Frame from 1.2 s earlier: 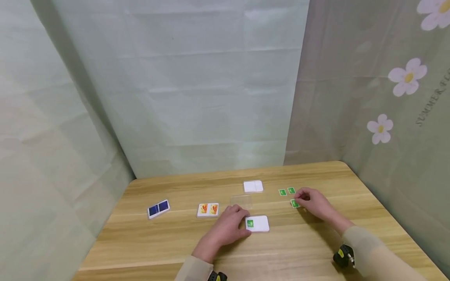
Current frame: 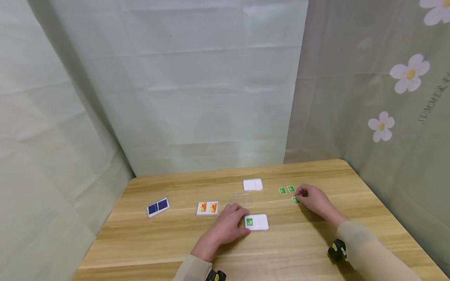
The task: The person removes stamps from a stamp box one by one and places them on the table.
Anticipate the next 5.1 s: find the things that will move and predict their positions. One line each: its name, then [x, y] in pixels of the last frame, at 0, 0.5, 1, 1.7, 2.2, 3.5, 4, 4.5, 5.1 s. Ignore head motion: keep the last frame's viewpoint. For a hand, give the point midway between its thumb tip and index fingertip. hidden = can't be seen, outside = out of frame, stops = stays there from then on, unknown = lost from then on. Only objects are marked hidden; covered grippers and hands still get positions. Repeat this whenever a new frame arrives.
right hand: [289, 197] [289, 198] [290, 196] [272, 200] [259, 210] [246, 219] stops

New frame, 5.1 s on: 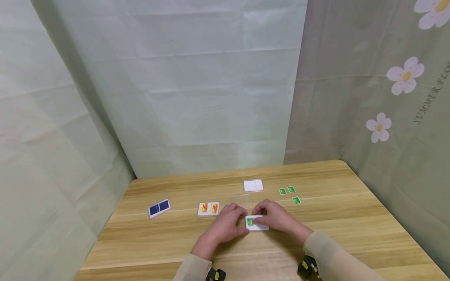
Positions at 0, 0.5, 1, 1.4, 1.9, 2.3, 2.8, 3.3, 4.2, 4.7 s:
green stamp: [250, 222] [252, 218] [252, 217] [255, 212] [269, 206] [281, 196] [287, 196] [286, 200] stops
right hand: [245, 220] [247, 218] [248, 216] [251, 211] [262, 203] [275, 195] [280, 194] [280, 198] stops

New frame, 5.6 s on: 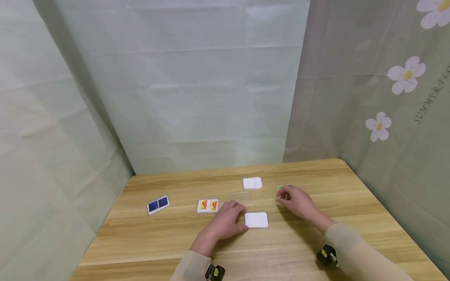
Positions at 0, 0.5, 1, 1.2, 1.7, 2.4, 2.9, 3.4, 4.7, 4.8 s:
left hand: [240, 222] [240, 222] [240, 222] [240, 222] [239, 221] [240, 219] [234, 203] [232, 196] stops
right hand: [271, 200] [263, 207] [258, 214] [257, 216] [256, 219] stops

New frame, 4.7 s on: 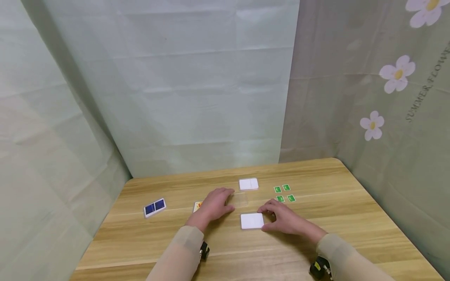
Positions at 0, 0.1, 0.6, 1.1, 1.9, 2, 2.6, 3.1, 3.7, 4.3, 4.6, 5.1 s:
clear plastic lid: [238, 200] [238, 200] [238, 200] [241, 201] [251, 212] [252, 213] [253, 218] stops
left hand: [226, 200] [226, 200] [227, 200] [230, 200] [236, 212] [237, 214] [240, 220] [241, 221] [242, 223] [241, 224] [241, 224] [239, 228]

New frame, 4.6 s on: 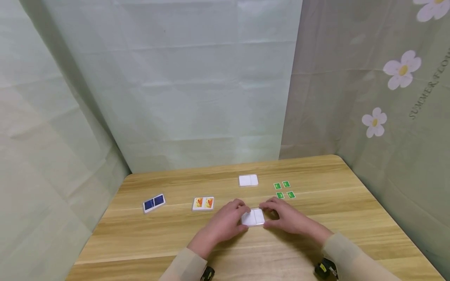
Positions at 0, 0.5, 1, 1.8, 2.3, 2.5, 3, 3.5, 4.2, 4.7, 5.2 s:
white stamp box base: [253, 218] [253, 218] [252, 218] [248, 214] [239, 205] [235, 202] [228, 192] [223, 186] stops
clear plastic lid: [253, 217] [253, 217] [252, 217] [248, 213] [239, 204] [236, 201] [228, 191] [223, 185] stops
left hand: [241, 221] [238, 224] [238, 236] [235, 233] [226, 221] [224, 218] [217, 205] [213, 196] [212, 192] [204, 195] [196, 200]
right hand: [253, 216] [256, 224] [257, 230] [253, 228] [242, 219] [238, 215] [228, 206] [222, 199] [219, 194] [214, 202] [207, 211]

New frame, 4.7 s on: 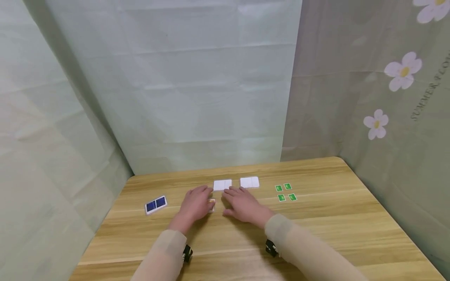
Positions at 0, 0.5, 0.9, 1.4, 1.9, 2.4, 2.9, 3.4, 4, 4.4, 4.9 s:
box of orange stamps: [212, 205] [212, 205] [205, 208] [205, 208] [214, 211] [223, 213] [230, 218] [235, 219] [241, 220] [248, 222] [250, 224]
left hand: [205, 197] [197, 202] [193, 203] [194, 206] [201, 208] [210, 211] [218, 215] [225, 219] [234, 222] [237, 223] [238, 226]
right hand: [215, 204] [208, 212] [203, 217] [204, 220] [212, 221] [222, 223] [231, 226] [239, 229] [248, 232] [250, 224] [250, 221]

